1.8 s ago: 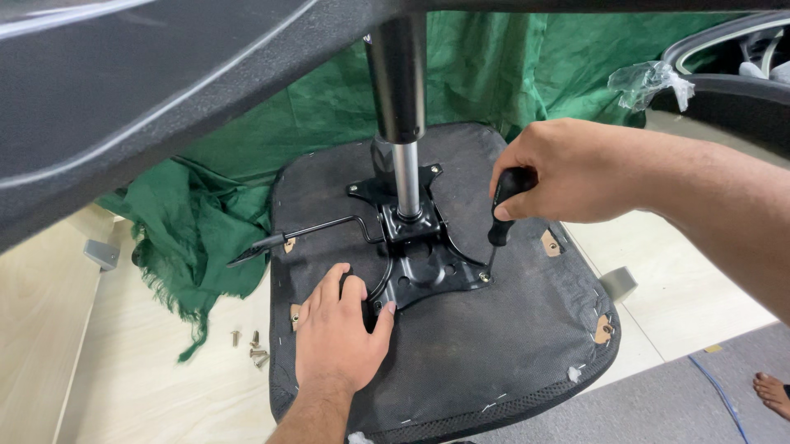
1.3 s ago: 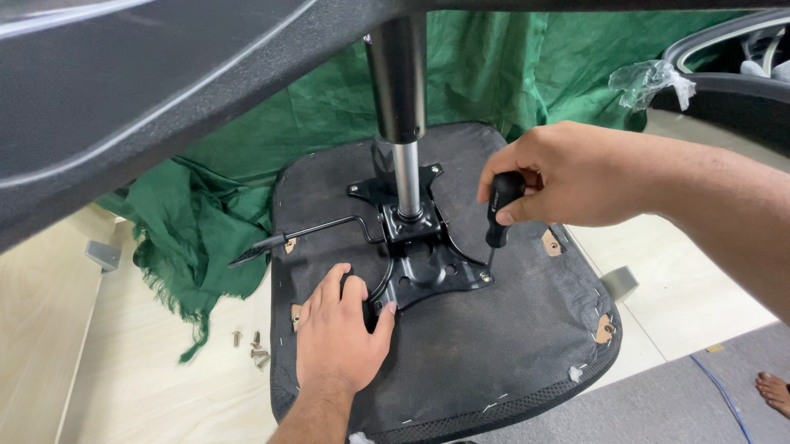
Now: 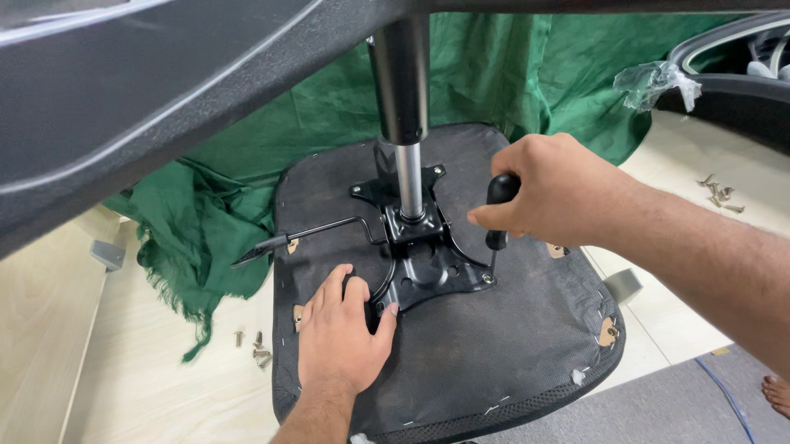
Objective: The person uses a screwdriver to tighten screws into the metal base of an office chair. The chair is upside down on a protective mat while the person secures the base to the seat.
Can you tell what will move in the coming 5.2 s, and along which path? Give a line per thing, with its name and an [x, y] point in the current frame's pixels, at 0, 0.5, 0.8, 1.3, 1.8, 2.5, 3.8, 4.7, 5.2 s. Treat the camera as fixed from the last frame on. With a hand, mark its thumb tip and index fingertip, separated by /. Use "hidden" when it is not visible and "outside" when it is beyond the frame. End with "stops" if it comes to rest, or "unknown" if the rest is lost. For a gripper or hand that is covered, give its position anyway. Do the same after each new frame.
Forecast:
black-handled screwdriver: [497, 227] [504, 223] [508, 219] [507, 221] [508, 218] [512, 219] [505, 222] [504, 218] [508, 215]
right hand: [473, 220]/[508, 212] [499, 217]/[497, 198] [515, 213]/[508, 192] [518, 216]/[507, 200] [520, 215]/[507, 199] [527, 217]/[512, 200] [497, 212]/[521, 203] [528, 203]/[505, 185] [511, 199]/[528, 187]

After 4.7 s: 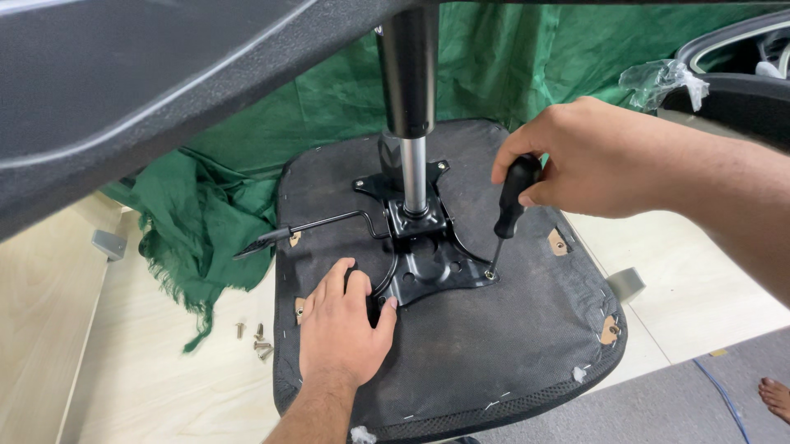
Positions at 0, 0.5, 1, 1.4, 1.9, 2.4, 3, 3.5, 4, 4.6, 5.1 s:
right hand: [534, 200]/[510, 181] [517, 195]/[534, 183] [507, 205]/[498, 186] [503, 212]/[491, 191] [492, 208]/[509, 192] [489, 217]/[486, 191] [508, 208]/[507, 194] [479, 212]/[502, 189] [496, 209]/[503, 190] [533, 205]/[512, 193] [518, 199]/[524, 198]

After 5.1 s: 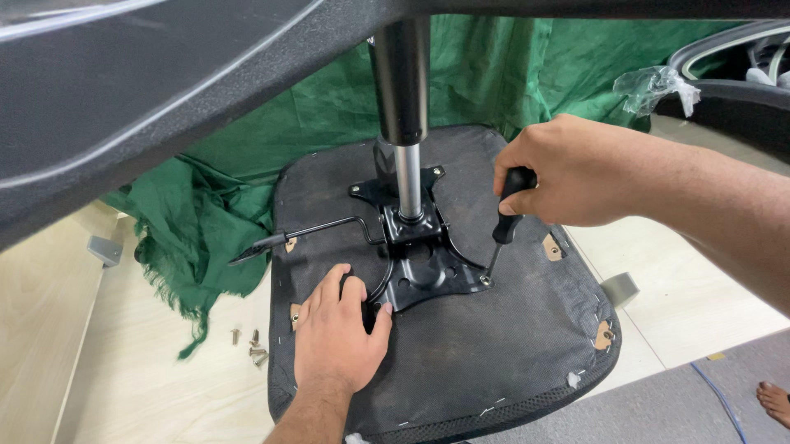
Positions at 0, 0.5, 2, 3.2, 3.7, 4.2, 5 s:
black-handled screwdriver: [507, 222] [506, 221] [511, 220] [507, 221] [505, 227] [510, 223] [528, 222]
right hand: [509, 205]/[515, 204] [490, 201]/[520, 192] [517, 205]/[531, 198] [507, 213]/[516, 199] [493, 207]/[540, 202] [503, 206]/[532, 199] [571, 208]/[552, 209]

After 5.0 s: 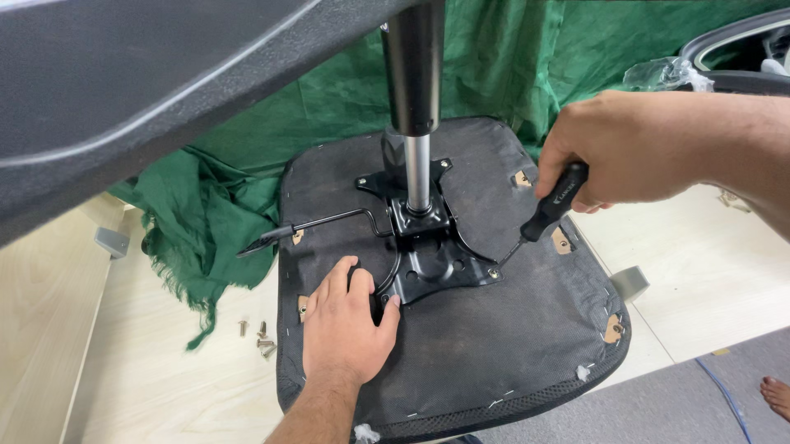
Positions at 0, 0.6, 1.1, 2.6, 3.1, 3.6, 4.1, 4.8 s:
black-handled screwdriver: [542, 217] [546, 229] [526, 238] [522, 228] [518, 219] [527, 220] [524, 221] [522, 214]
right hand: [587, 203]/[566, 204] [578, 225]/[569, 210] [530, 221]/[550, 220] [527, 217]/[553, 213] [564, 207]/[540, 197] [560, 208]/[548, 196] [516, 189]/[565, 196] [545, 201]/[531, 188]

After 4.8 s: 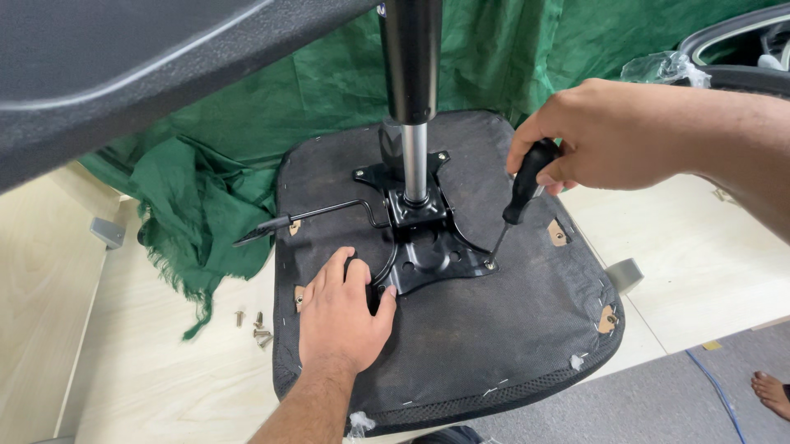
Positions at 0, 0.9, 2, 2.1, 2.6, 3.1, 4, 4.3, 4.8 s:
black-handled screwdriver: [518, 202] [504, 209] [513, 202] [514, 201] [514, 202] [514, 203] [502, 197] [505, 206] [509, 201]
right hand: [541, 189]/[527, 176] [494, 184]/[500, 183] [521, 180]/[513, 164] [521, 175]/[515, 157] [523, 175]/[521, 157] [522, 175]/[520, 158] [493, 172]/[490, 145] [512, 194]/[487, 180] [493, 180]/[496, 157]

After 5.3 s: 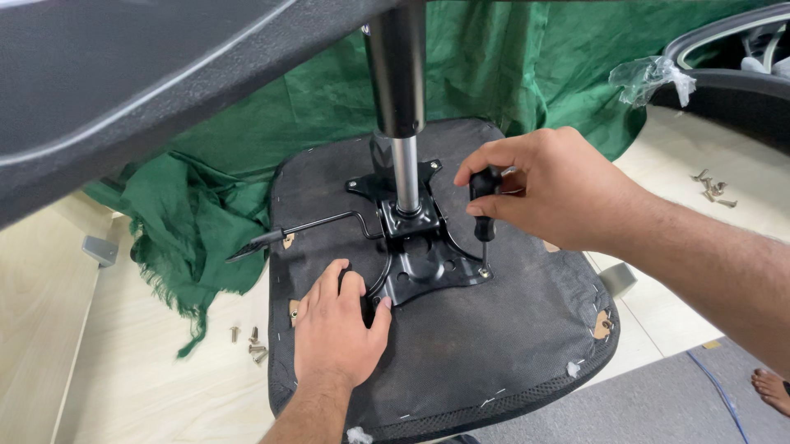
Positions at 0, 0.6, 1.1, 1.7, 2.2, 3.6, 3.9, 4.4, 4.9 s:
right hand: [479, 216]/[471, 186] [487, 192]/[487, 178] [467, 206]/[471, 184] [470, 206]/[452, 187] [477, 195]/[466, 162] [487, 193]/[469, 170] [468, 195]/[473, 165] [486, 203]/[470, 177] [476, 211]/[442, 191]

